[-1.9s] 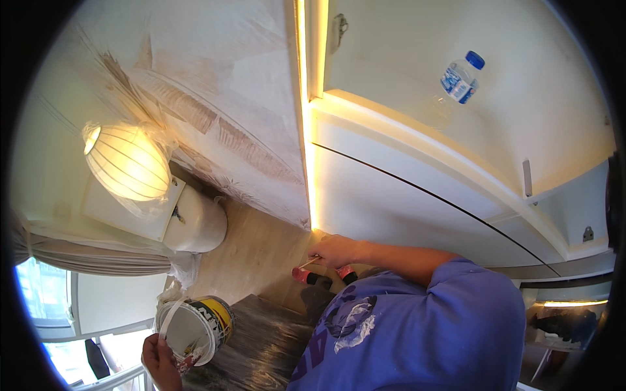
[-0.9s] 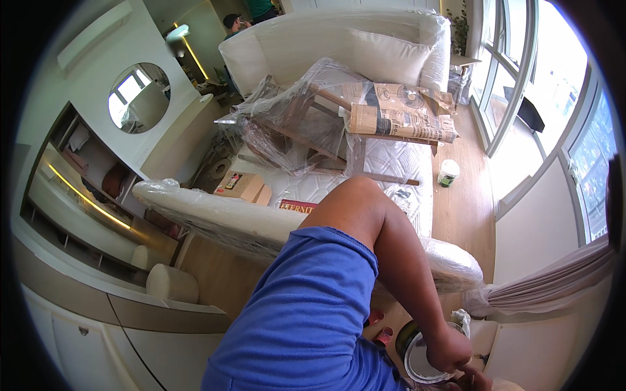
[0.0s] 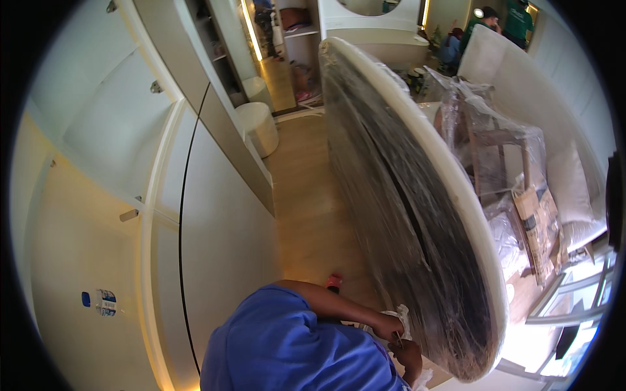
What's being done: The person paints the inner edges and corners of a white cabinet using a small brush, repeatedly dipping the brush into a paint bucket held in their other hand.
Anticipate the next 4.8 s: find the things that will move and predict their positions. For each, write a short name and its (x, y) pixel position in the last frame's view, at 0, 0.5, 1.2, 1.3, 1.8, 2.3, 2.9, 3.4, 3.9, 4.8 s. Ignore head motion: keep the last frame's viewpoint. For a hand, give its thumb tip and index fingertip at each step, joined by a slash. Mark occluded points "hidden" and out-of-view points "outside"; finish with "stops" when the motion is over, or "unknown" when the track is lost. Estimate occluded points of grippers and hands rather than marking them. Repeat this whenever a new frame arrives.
white paint bucket with yellow and black label: (389, 334) (368, 275) (336, 241) (336, 245) (339, 251) (336, 249) (338, 251) (332, 253) (318, 242) (316, 194)
small wooden-handled paintbrush: (398, 339) hidden hidden hidden hidden hidden hidden hidden (313, 223) (299, 150)
left hand: (393, 342)/(393, 338) (332, 278)/(331, 276) (355, 277)/(353, 278) (357, 275)/(355, 276) (352, 277)/(350, 279) (352, 277)/(350, 279) (349, 274)/(346, 277) (337, 267)/(334, 270) (320, 259)/(316, 259) (413, 331)/(423, 319)
right hand: (389, 345)/(393, 349) (373, 285)/(379, 288) (342, 250)/(348, 250) (342, 250)/(348, 250) (343, 253)/(347, 253) (341, 252)/(344, 252) (338, 253)/(341, 253) (329, 258)/(335, 259) (310, 231)/(316, 228) (308, 168)/(322, 159)

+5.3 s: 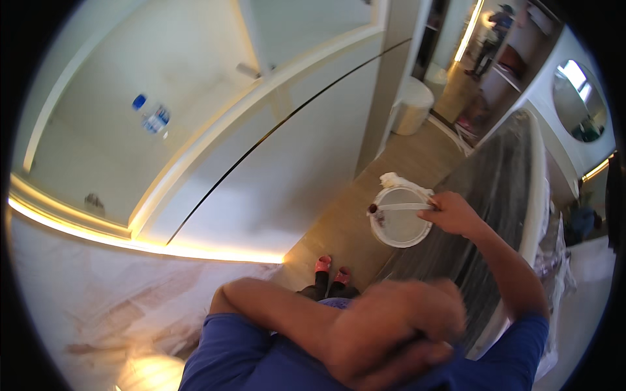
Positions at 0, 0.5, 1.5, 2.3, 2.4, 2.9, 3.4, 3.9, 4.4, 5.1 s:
white paint bucket with yellow and black label: (400, 216) (403, 215) (374, 249) (373, 248) (374, 249) (371, 243) (369, 211) (418, 208) (452, 236) (450, 234)
small wooden-handled paintbrush: (428, 201) (446, 193) (415, 235) (408, 244) (409, 245) (461, 188) (469, 192) (429, 225) hidden hidden
left hand: (435, 368)/(436, 353) outside/(404, 382) (392, 248)/(391, 235) (395, 253)/(395, 246) (395, 252)/(395, 249) (385, 227)/(376, 238) (375, 192)/(370, 203) (431, 178)/(431, 190) (469, 197)/(466, 205) (469, 197)/(466, 203)
right hand: (421, 213)/(432, 215) (431, 203)/(441, 209) (403, 247)/(411, 242) (400, 254)/(406, 246) (401, 257)/(404, 247) (445, 174)/(425, 190) (452, 180)/(442, 194) (428, 227)/(420, 222) (430, 221)/(426, 220) (423, 221)/(421, 221)

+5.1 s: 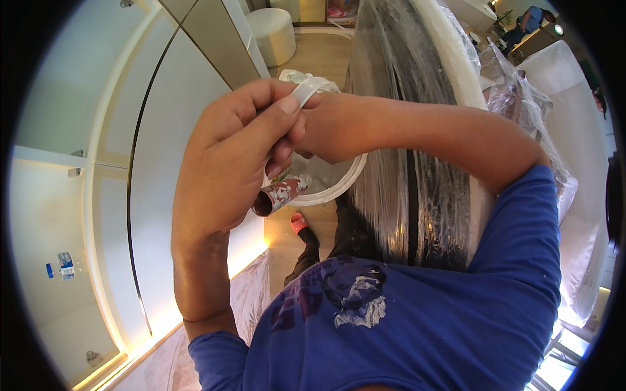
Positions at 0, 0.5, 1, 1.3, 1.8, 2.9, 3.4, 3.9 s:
white paint bucket with yellow and black label: (313, 159) (314, 132) (209, 162) (193, 160) (247, 170) (321, 168) (267, 184) (215, 196)
small wooden-handled paintbrush: hidden hidden (297, 110) (292, 113) (291, 160) hidden hidden (290, 152)
left hand: (295, 97)/(312, 101) (251, 89)/(272, 95) (183, 117)/(206, 115) (156, 120)/(178, 113) (227, 115)/(251, 117) (310, 118)/(325, 121) (245, 137)/(268, 139) (189, 163)/(211, 157)
right hand: (311, 144)/(312, 145) (309, 151)/(302, 153) (305, 116)/(293, 108) (305, 112)/(290, 111) (297, 159)/(294, 161) (290, 145)/(292, 156) (317, 174)/(311, 173) (306, 152)/(290, 153)

